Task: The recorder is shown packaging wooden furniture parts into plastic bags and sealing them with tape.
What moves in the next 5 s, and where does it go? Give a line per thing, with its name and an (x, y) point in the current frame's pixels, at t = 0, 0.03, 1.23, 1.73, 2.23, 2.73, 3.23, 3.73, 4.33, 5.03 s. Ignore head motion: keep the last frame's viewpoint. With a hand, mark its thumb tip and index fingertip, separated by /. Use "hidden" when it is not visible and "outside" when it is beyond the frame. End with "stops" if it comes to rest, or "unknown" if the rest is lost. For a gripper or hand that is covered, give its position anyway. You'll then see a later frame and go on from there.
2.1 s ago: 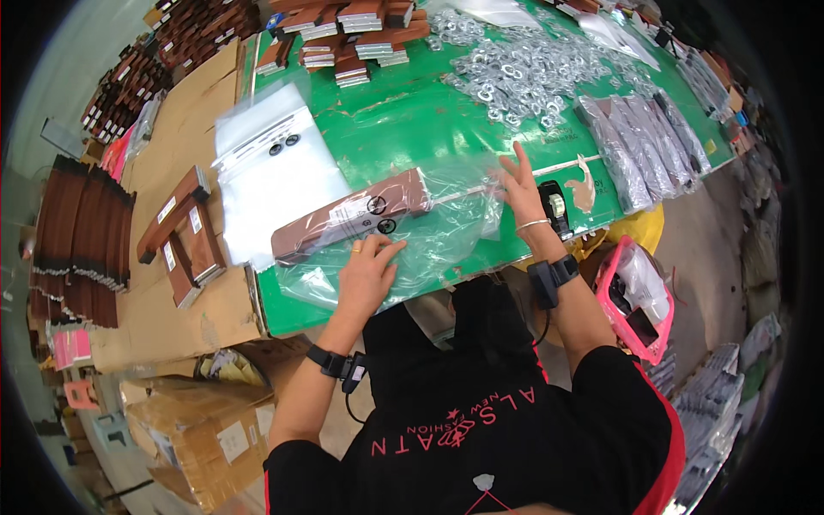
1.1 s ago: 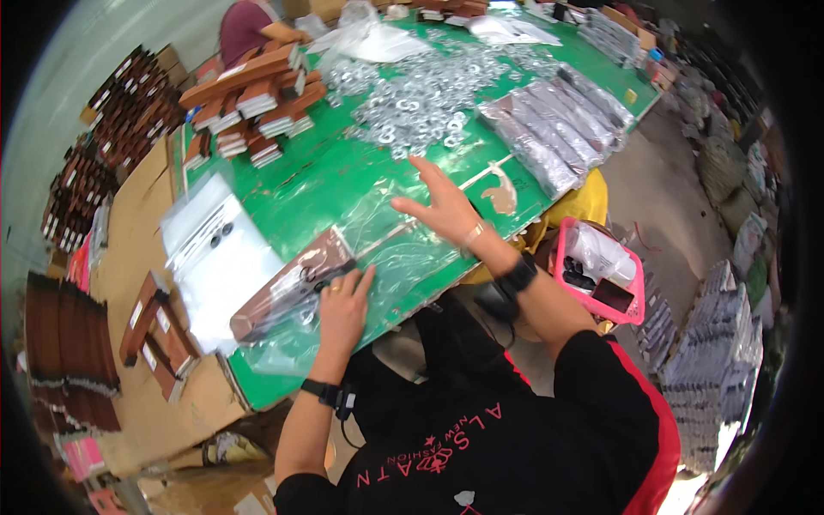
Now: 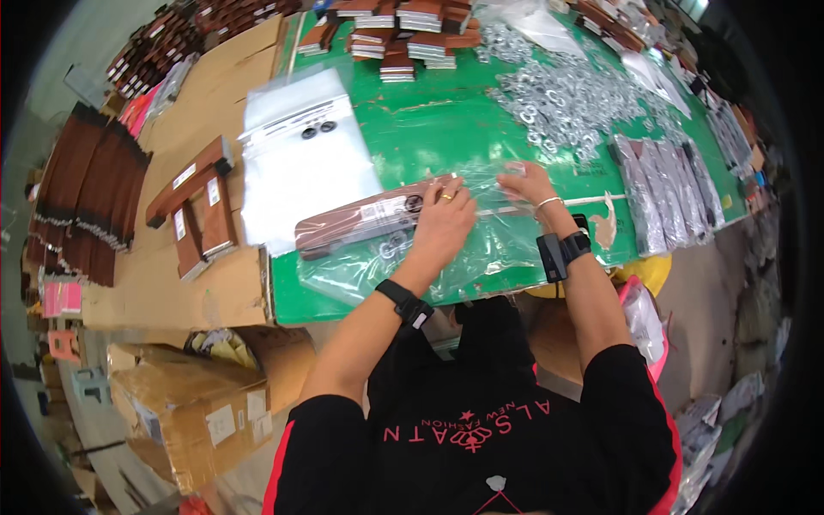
left hand: (475, 217)/(472, 205) (475, 217)/(473, 203) (420, 189)/(419, 157) (419, 202)/(420, 189) (425, 204)/(417, 189) (413, 219)/(419, 185) (399, 219)/(413, 189) (396, 225)/(414, 196) (402, 234)/(418, 204) (415, 235)/(423, 214)
right hand: (498, 177)/(502, 169) (499, 176)/(504, 169) (411, 211)/(416, 202) (425, 270)/(410, 253) (427, 292)/(419, 275) (457, 222)/(446, 209) (479, 266)/(460, 254) (453, 242)/(452, 232) (455, 243)/(448, 234) (448, 216)/(438, 199)

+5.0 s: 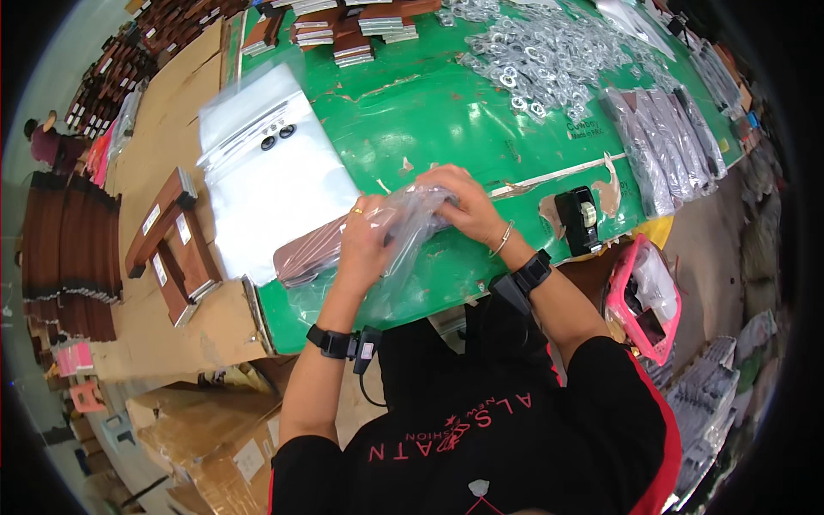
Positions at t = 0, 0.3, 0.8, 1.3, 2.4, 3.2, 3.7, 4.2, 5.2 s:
brown wooden parts in a clear plastic bag: (360, 236) (360, 232) (357, 238) (365, 245) (364, 247) (371, 246) (367, 239) (378, 233) (384, 245)
left hand: (401, 235)/(405, 211) (401, 233)/(403, 207) (357, 316)/(334, 292) (255, 275)/(270, 278) (402, 218)/(397, 200) (398, 196)/(390, 204) (396, 185)/(388, 196) (427, 195)/(416, 192) (436, 221)/(448, 202)
right hand: (433, 208)/(418, 192) (424, 206)/(414, 185) (425, 197)/(414, 180) (433, 204)/(421, 187) (414, 217)/(412, 201) (417, 189)/(424, 191) (414, 180)/(416, 182) (444, 191)/(441, 178) (455, 189)/(443, 179)

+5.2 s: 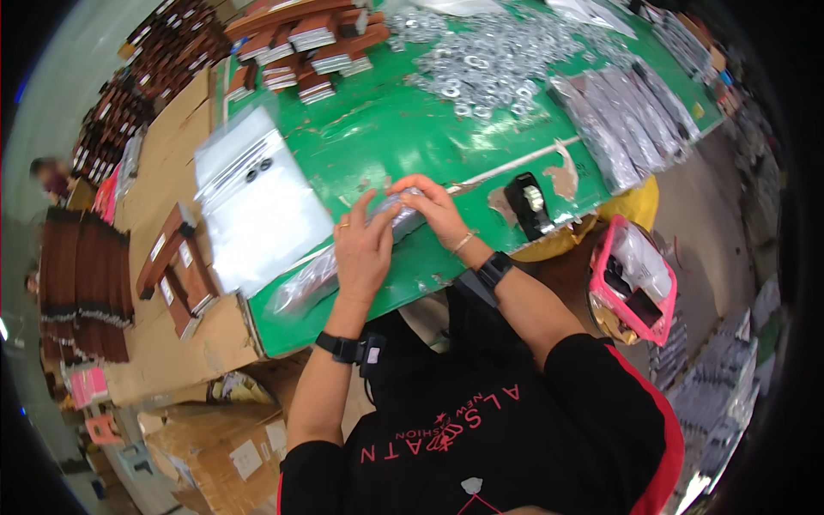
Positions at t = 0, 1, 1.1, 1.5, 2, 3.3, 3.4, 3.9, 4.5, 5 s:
brown wooden parts in a clear plastic bag: (345, 254) (459, 228) (459, 229) (464, 238) (466, 240) (399, 269) (396, 268) (384, 258) (377, 247) (376, 249)
left hand: (389, 227)/(396, 209) (501, 213)/(510, 189) (500, 217)/(511, 193) (501, 235)/(513, 214) (501, 243)/(516, 223) (448, 256)/(459, 240) (446, 252)/(454, 238) (435, 235)/(435, 215) (428, 224)/(416, 204) (432, 228)/(410, 201)
right hand: (403, 197)/(392, 190) (526, 210)/(541, 195) (536, 218)/(546, 203) (546, 244)/(544, 235) (518, 248)/(518, 252) (465, 233)/(468, 236) (464, 234)/(468, 231) (458, 229)/(466, 219) (442, 218)/(458, 212) (432, 231)/(414, 181)

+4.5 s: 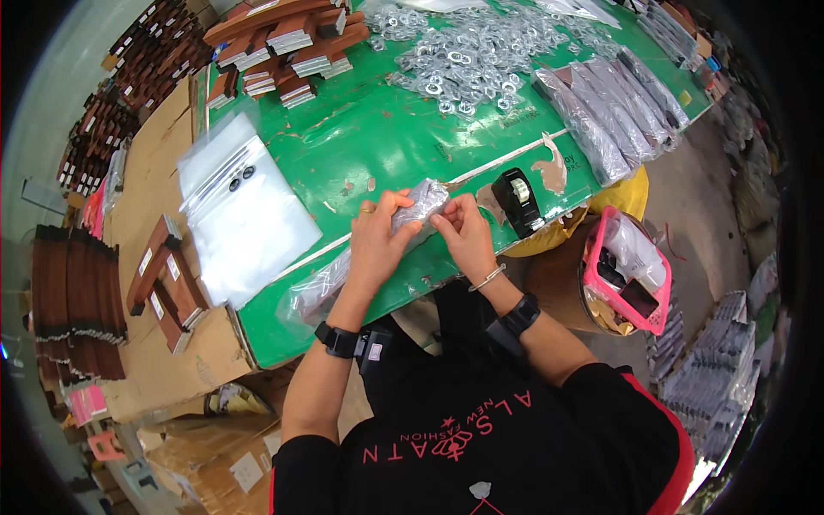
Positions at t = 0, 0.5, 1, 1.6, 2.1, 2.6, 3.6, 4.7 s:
brown wooden parts in a clear plastic bag: (366, 251) (365, 253) (368, 255) (365, 255) (371, 255) (367, 256) (420, 217) (472, 211)
left hand: (417, 226)/(404, 205) (422, 230)/(398, 203) (330, 297)/(313, 286) (305, 276)/(311, 281) (308, 282)/(307, 269) (362, 296)/(352, 253) (392, 287)/(372, 251) (437, 270)/(426, 232)
right hand: (432, 218)/(448, 212) (422, 232)/(401, 182) (424, 235)/(401, 188) (403, 250)/(392, 207) (371, 240)/(381, 234) (365, 241)/(376, 233) (508, 222)/(526, 201) (536, 249)/(530, 236)

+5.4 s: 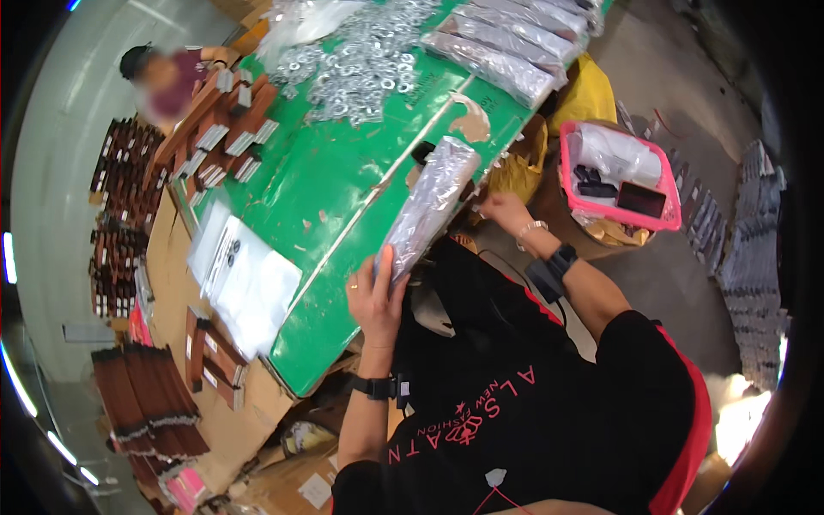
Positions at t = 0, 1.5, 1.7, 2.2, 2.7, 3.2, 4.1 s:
brown wooden parts in a clear plastic bag: (425, 212) (367, 249) (367, 246) (365, 244) (356, 240) (351, 230) (347, 252)
left hand: (404, 277)/(389, 248) (369, 290)/(365, 266) (372, 289)/(366, 265) (367, 288)/(364, 262) (356, 291)/(339, 258) (352, 290)/(328, 262) (332, 323)/(328, 317)
right hand: (477, 212)/(482, 217) (368, 252)/(387, 249) (370, 250)/(391, 248) (370, 244)/(388, 244) (366, 252)/(376, 231) (363, 256)/(374, 244) (363, 246)/(330, 247)

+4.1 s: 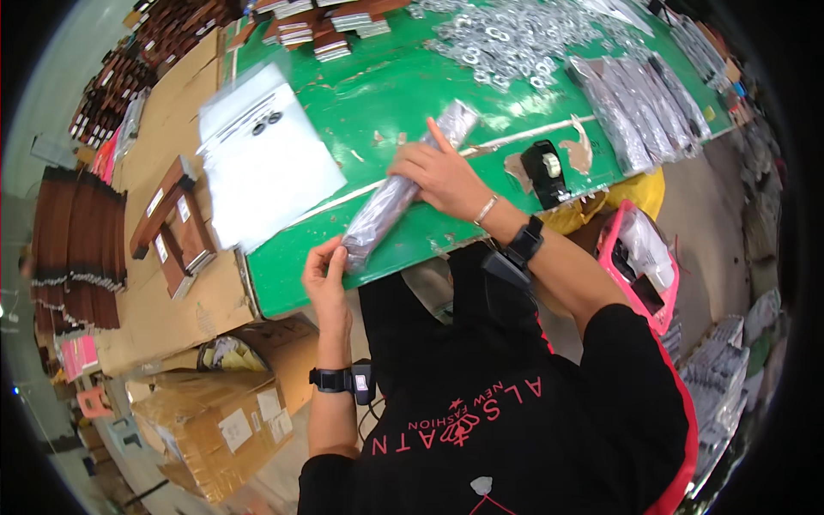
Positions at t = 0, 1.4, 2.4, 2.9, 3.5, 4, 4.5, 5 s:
brown wooden parts in a clear plastic bag: (406, 184) (423, 162) (426, 161) (428, 159) (430, 156) (429, 167) (426, 166) (416, 167)
left hand: (346, 250)/(342, 241) (390, 242)/(389, 241) (393, 243)/(393, 242) (402, 240)/(400, 240) (404, 245)/(401, 234) (399, 248)/(387, 228) (388, 245)/(352, 210) (370, 252)/(355, 228)
right hand: (422, 188)/(394, 170) (572, 205)/(570, 194) (550, 217)/(548, 222) (404, 223)/(410, 222) (404, 225)/(423, 211) (423, 240)/(436, 224) (417, 239)/(427, 225) (403, 241)/(410, 220)

